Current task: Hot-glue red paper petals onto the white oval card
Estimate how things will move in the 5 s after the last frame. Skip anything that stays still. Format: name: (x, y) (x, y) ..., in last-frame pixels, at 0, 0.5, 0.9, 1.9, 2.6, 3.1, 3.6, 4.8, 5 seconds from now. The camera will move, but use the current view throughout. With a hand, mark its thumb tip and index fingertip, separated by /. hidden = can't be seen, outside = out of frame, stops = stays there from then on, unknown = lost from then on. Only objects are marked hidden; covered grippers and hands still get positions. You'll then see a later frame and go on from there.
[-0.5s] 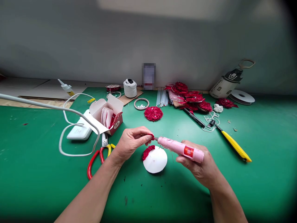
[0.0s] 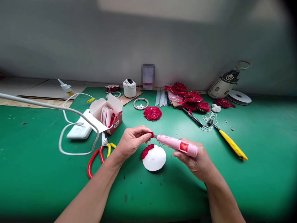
small red paper petal: (152, 135) (152, 135) (154, 139) (157, 143) (156, 142) (156, 142) (157, 142) (157, 145) (155, 145)
left hand: (153, 135)/(153, 136) (153, 136)/(154, 137) (156, 140)/(156, 140) (158, 144)/(157, 144) (159, 142)/(157, 143) (158, 142)/(157, 143) (157, 143)/(157, 144) (154, 144)/(156, 146) (155, 144)/(156, 146)
right hand: (173, 152)/(183, 157) (172, 151)/(170, 149) (176, 155)/(166, 144) (174, 153)/(180, 164) (173, 156)/(172, 164) (172, 155)/(167, 158) (173, 155)/(167, 158) (174, 155)/(177, 164) (176, 156)/(178, 167)

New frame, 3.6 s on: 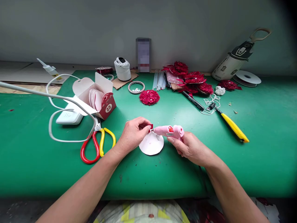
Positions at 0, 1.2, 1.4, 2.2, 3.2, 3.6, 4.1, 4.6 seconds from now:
pink hot glue gun: (168, 131) (170, 131) (171, 132) (168, 132) (168, 134) (168, 137) stops
right hand: (168, 138)/(162, 142) (169, 137)/(172, 147) (171, 139)/(173, 150) (167, 139)/(160, 134) (167, 141)/(159, 135) (167, 145)/(160, 136) (166, 145)/(158, 137) (165, 145)/(164, 147)

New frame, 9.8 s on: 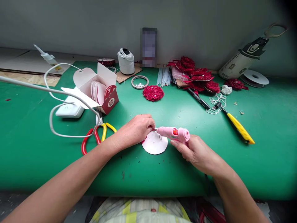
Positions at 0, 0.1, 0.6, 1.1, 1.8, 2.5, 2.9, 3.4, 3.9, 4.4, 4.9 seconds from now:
pink hot glue gun: (173, 133) (173, 132) (175, 133) (171, 136) (171, 139) (165, 143) (156, 152) (163, 148) (156, 166) (221, 155) (185, 143)
left hand: (151, 127)/(154, 131) (151, 127)/(153, 131) (152, 128)/(153, 131) (151, 127)/(154, 131) (151, 127)/(154, 131) (150, 127)/(153, 132) (149, 127)/(153, 132) (149, 128)/(154, 132) (149, 127)/(153, 132) (151, 129)/(154, 133) (153, 129)/(160, 128)
right hand: (171, 141)/(164, 138) (172, 139)/(166, 143) (174, 140)/(169, 147) (169, 145)/(161, 133) (169, 149)/(169, 151) (163, 152)/(174, 159) (157, 160)/(167, 163) (162, 156)/(172, 162) (159, 174)/(168, 178) (232, 164)/(205, 160) (186, 155)/(180, 155)

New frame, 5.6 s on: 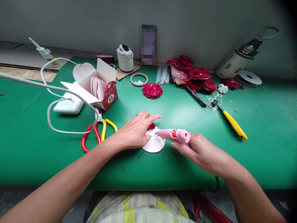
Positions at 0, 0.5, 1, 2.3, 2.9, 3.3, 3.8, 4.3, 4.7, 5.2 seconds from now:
pink hot glue gun: (173, 135) (173, 134) (187, 135) (185, 120) (180, 125) (178, 126) (175, 128) stops
left hand: (149, 134)/(161, 118) (149, 133)/(161, 116) (148, 134)/(160, 116) (151, 131)/(156, 124) (150, 132)/(155, 126) (150, 132)/(155, 125) (155, 127)/(159, 125) (153, 125)/(158, 126) (153, 124)/(156, 127) (152, 123)/(156, 126)
right hand: (173, 144)/(167, 144) (175, 142)/(186, 152) (191, 148)/(190, 154) (185, 126)/(174, 119) (182, 132)/(173, 131) (179, 134)/(189, 138) (176, 135)/(185, 140) (175, 136)/(184, 140) (176, 136)/(185, 140) (176, 135)/(180, 140)

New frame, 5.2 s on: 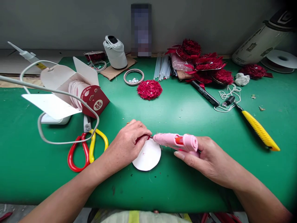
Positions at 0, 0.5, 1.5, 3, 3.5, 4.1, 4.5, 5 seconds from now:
pink hot glue gun: (175, 141) (174, 144) (175, 145) (175, 150) (175, 148) (172, 148) (172, 146) (172, 145)
small red paper petal: (148, 136) (148, 137) (147, 139) (145, 143) stops
white oval card with red petals: (146, 154) (146, 154) (145, 155) (140, 160) (139, 159) (139, 159) (142, 160) (145, 159)
left hand: (147, 134)/(153, 137) (146, 135)/(153, 137) (146, 135)/(153, 137) (144, 142)/(150, 144) (145, 142)/(150, 145) (145, 142)/(152, 143) (139, 147)/(153, 137) (141, 157)/(154, 135)
right hand: (176, 153)/(182, 158) (174, 156)/(189, 161) (174, 157)/(183, 161) (176, 161)/(179, 164) (176, 159)/(189, 165) (173, 158)/(180, 166) (172, 156)/(166, 157) (173, 155)/(161, 149)

